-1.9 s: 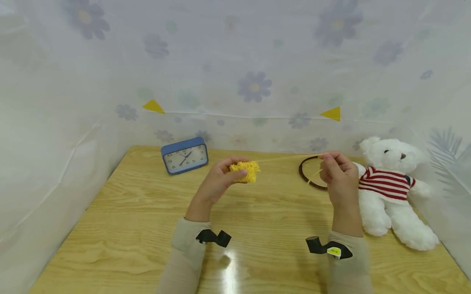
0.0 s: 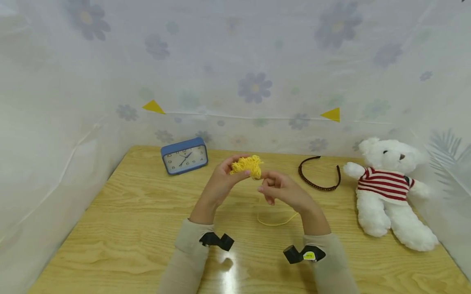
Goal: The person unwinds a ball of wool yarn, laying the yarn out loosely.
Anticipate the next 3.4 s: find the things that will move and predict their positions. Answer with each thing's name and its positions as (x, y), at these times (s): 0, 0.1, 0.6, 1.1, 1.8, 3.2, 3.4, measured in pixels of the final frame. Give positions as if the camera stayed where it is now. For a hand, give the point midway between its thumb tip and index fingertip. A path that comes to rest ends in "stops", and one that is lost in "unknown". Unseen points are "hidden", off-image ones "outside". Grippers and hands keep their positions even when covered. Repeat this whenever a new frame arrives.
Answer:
yellow ball of wool yarn: (248, 167) (245, 166) (246, 173) (226, 162) (229, 164) (231, 164) (224, 160)
left hand: (252, 164) (250, 163) (249, 167) (229, 156) (235, 159) (238, 160) (231, 157)
right hand: (260, 183) (267, 184) (312, 158) (334, 157) (312, 175) (316, 161) (336, 157)

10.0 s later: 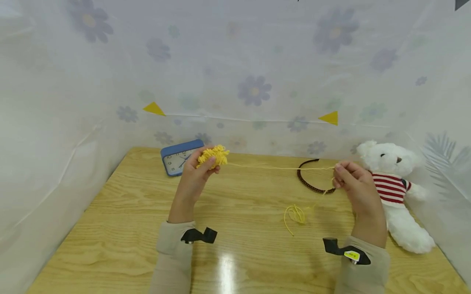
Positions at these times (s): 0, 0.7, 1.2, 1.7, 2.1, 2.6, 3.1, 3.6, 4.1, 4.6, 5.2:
yellow ball of wool yarn: (214, 156) (253, 175) (254, 177) (252, 185) (230, 156) (232, 168) (218, 150) (233, 162) (246, 168) (233, 166) (208, 157)
left hand: (217, 153) (257, 171) (259, 172) (258, 178) (230, 156) (231, 162) (219, 149) (240, 160) (251, 163) (237, 162) (211, 152)
right hand: (338, 170) (271, 176) (260, 189) (287, 172) (305, 169) (345, 161) (322, 170) (289, 177) (263, 174) (292, 169) (348, 158)

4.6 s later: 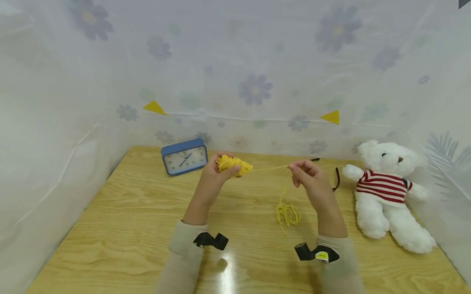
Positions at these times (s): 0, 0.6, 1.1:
yellow ball of wool yarn: (234, 165) (209, 157) (210, 157)
left hand: (238, 161) (212, 152) (213, 152)
right hand: (293, 169) (349, 158) (331, 167)

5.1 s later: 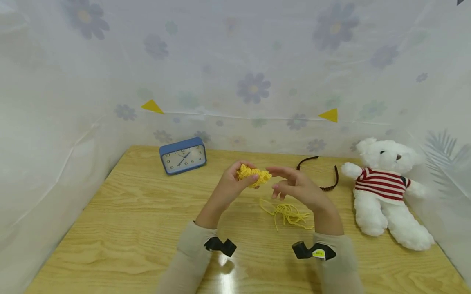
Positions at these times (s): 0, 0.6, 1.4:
yellow ball of wool yarn: (253, 176) (253, 179) (220, 164)
left hand: (258, 171) (261, 177) (226, 160)
right hand: (273, 177) (282, 171) (360, 156)

